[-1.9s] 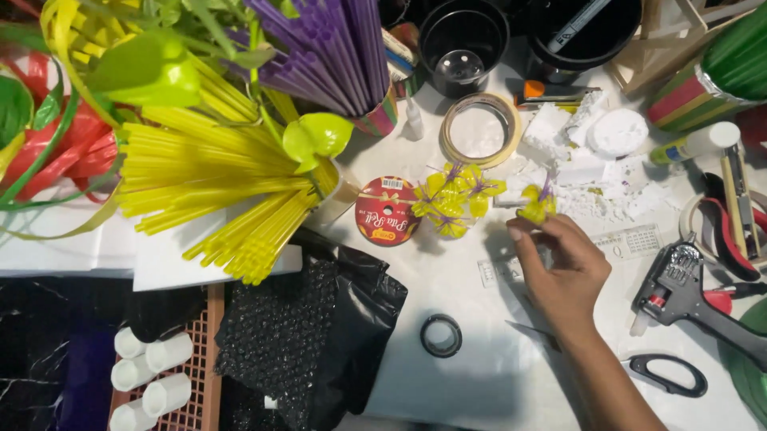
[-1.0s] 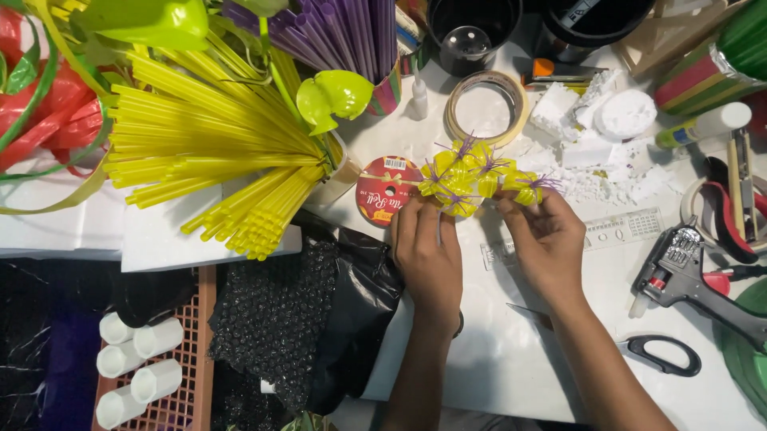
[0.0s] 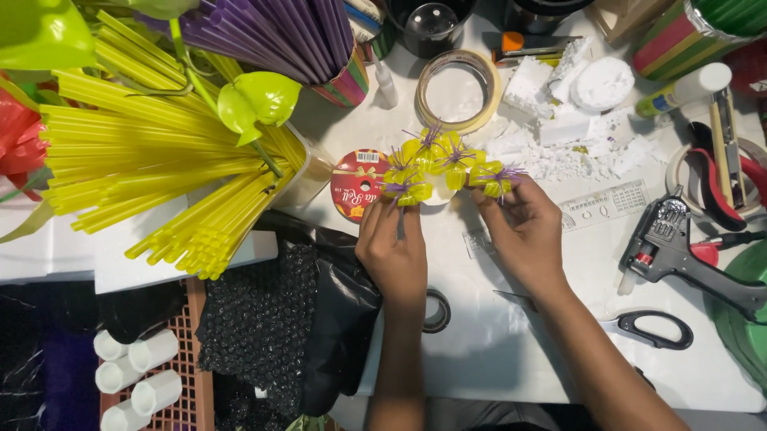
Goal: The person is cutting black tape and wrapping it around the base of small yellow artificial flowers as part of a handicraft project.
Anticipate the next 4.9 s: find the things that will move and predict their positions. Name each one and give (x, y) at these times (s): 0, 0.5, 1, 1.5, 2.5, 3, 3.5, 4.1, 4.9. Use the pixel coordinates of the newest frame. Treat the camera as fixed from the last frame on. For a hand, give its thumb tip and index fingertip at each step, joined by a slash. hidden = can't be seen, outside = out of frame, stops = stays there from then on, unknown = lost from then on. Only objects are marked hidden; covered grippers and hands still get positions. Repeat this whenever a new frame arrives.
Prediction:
small yellow artificial flower with purple stamens: (494, 178) (494, 179) (493, 178) (494, 179) (495, 176) (497, 170) (504, 180) (506, 179) (508, 186)
small yellow artificial flower with purple stamens: (406, 188) (417, 187) (420, 188) (413, 192) (421, 189) stops
left hand: (411, 198)/(407, 191) (417, 198)/(418, 192) (415, 198)/(419, 197) (415, 201)/(413, 198) (420, 198)/(417, 201) (423, 198)/(420, 201) (423, 197)/(417, 199) (420, 197)/(419, 200) (428, 198)/(413, 195)
right hand: (473, 192)/(479, 180) (473, 192)/(479, 179) (474, 194)/(479, 179) (475, 194)/(479, 179) (475, 196)/(479, 180) (476, 194)/(478, 180) (480, 193)/(485, 180) (481, 192)/(486, 177) (483, 199)/(491, 191)

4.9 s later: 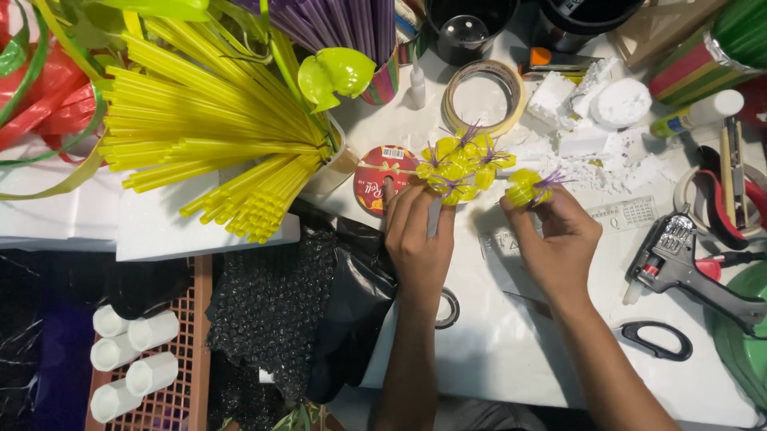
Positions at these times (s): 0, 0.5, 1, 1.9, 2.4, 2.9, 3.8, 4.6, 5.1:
small yellow artificial flower with purple stamens: (529, 188) (487, 187) (480, 187) (491, 192) (596, 277) (592, 266) (535, 250) (485, 272) (485, 272)
roll of black tape: (445, 308) (445, 308) (445, 308) (445, 308) (445, 308) (445, 308) hidden (512, 359) (565, 363)
left hand: (452, 193)/(438, 189) (449, 195)/(439, 189) (448, 198)/(439, 188) (447, 198)/(436, 186) (545, 308)/(516, 274) (587, 286)/(586, 285) (504, 269)/(503, 255) (514, 389)/(509, 381) (553, 389)/(557, 381)
right hand: (504, 199)/(512, 192) (484, 189)/(483, 188) (484, 194)/(477, 189) (488, 197)/(487, 194) (579, 294)/(588, 293) (566, 294)/(566, 286) (548, 272)/(544, 265) (548, 388)/(559, 349) (559, 404)/(589, 378)

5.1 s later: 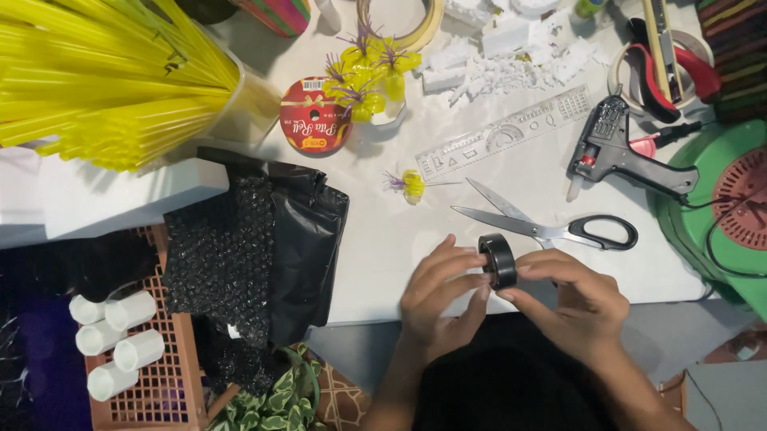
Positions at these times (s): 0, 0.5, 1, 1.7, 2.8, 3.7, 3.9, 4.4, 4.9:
roll of black tape: (497, 261) (481, 263) (482, 254) (486, 257) (482, 260) (480, 266) (481, 266) stops
left hand: (486, 286)/(487, 277) (486, 280)/(471, 239) (456, 269)/(452, 232) (480, 269)/(488, 269) (478, 262)/(474, 266) (478, 275)/(482, 279) (483, 274)/(477, 281) (496, 279)/(488, 278) (485, 268)/(483, 263)
right hand: (499, 302)/(521, 271) (489, 293)/(503, 278) (489, 277)/(502, 262) (500, 280)/(508, 267) (479, 290)/(484, 277) (481, 299)/(483, 286) (483, 299)/(483, 283) (475, 313)/(482, 286) (484, 290)/(481, 277)

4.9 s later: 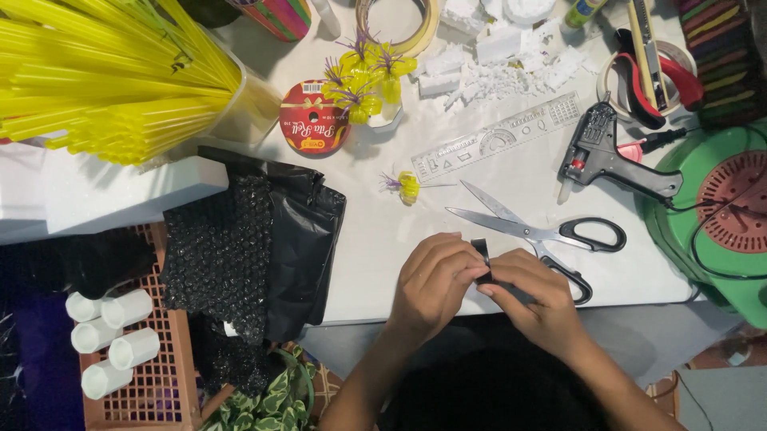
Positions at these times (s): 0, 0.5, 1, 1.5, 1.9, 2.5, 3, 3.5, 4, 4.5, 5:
small yellow artificial flower with purple stamens: (407, 186) (407, 186) (407, 186) (407, 186) (407, 186) (407, 186) (407, 186) (407, 186) (407, 186) (407, 186) (434, 216)
roll of black tape: (481, 260) (483, 260) (490, 270) (505, 279) (506, 269) (498, 279) (510, 286) (497, 271) (482, 254) (463, 275) (489, 255)
left hand: (481, 267)/(480, 262) (472, 257)/(473, 256) (461, 250)/(462, 252) (446, 257)/(452, 261) (440, 251)/(445, 252) (444, 248)/(447, 253) (444, 250)/(447, 258) (514, 299)/(508, 290) (496, 283)/(486, 278) (462, 240)/(452, 220) (437, 196)/(433, 204)
right hand: (481, 289)/(478, 276) (483, 290)/(480, 273) (494, 295)/(497, 284) (500, 298)/(513, 292) (506, 292)/(514, 283) (495, 287)/(506, 294) (504, 303)/(515, 299) (482, 305)/(486, 250) (492, 284)/(496, 278) (487, 298)/(491, 296) (505, 270)/(514, 270)

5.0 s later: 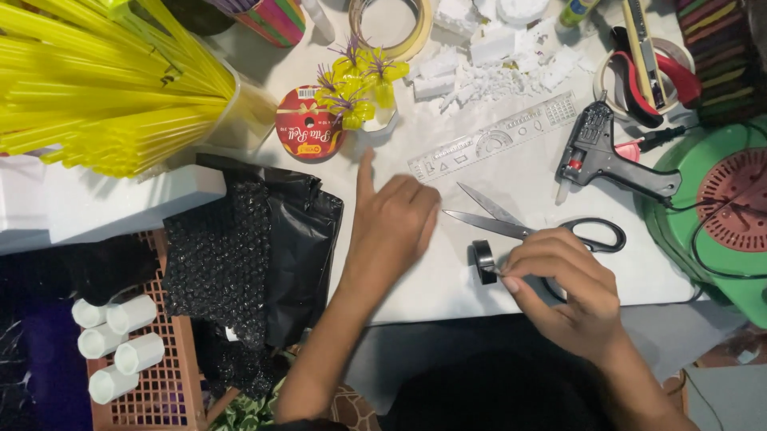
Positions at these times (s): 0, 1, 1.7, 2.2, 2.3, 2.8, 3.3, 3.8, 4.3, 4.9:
small yellow artificial flower with purple stamens: (429, 222) (493, 293) (494, 295) (494, 299) (493, 299) (493, 302) (498, 304) stops
roll of black tape: (483, 261) (486, 225) (486, 228) (487, 228) (486, 228) (485, 230) (474, 259) stops
left hand: (432, 201)/(428, 209) (486, 269)/(486, 271) (487, 271)/(489, 270) (487, 274)/(486, 274) (487, 274)/(488, 275) (488, 275)/(489, 281) (489, 279)/(487, 278) (487, 279)/(492, 278) stops
right hand: (500, 275)/(508, 276) (493, 267)/(496, 264) (499, 264)/(502, 263) (492, 272)/(492, 269) (493, 271)/(492, 269) (492, 273)/(489, 273) (502, 262)/(507, 261) (494, 270)/(497, 269) (497, 275)/(494, 271) (494, 277)/(492, 275)

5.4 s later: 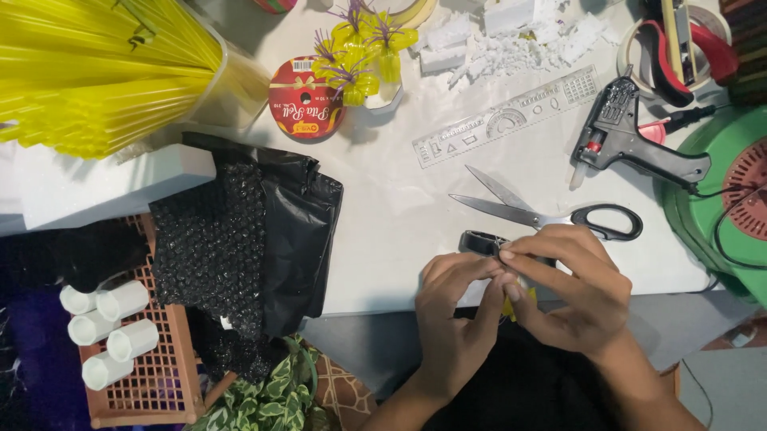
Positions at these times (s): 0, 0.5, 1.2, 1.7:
left hand: (502, 275)/(503, 268) (502, 275)/(491, 276) (511, 285)/(478, 281) (503, 275)/(484, 284)
right hand: (509, 277)/(503, 261) (511, 279)/(501, 266) (510, 267)/(516, 263) (511, 264)/(519, 265)

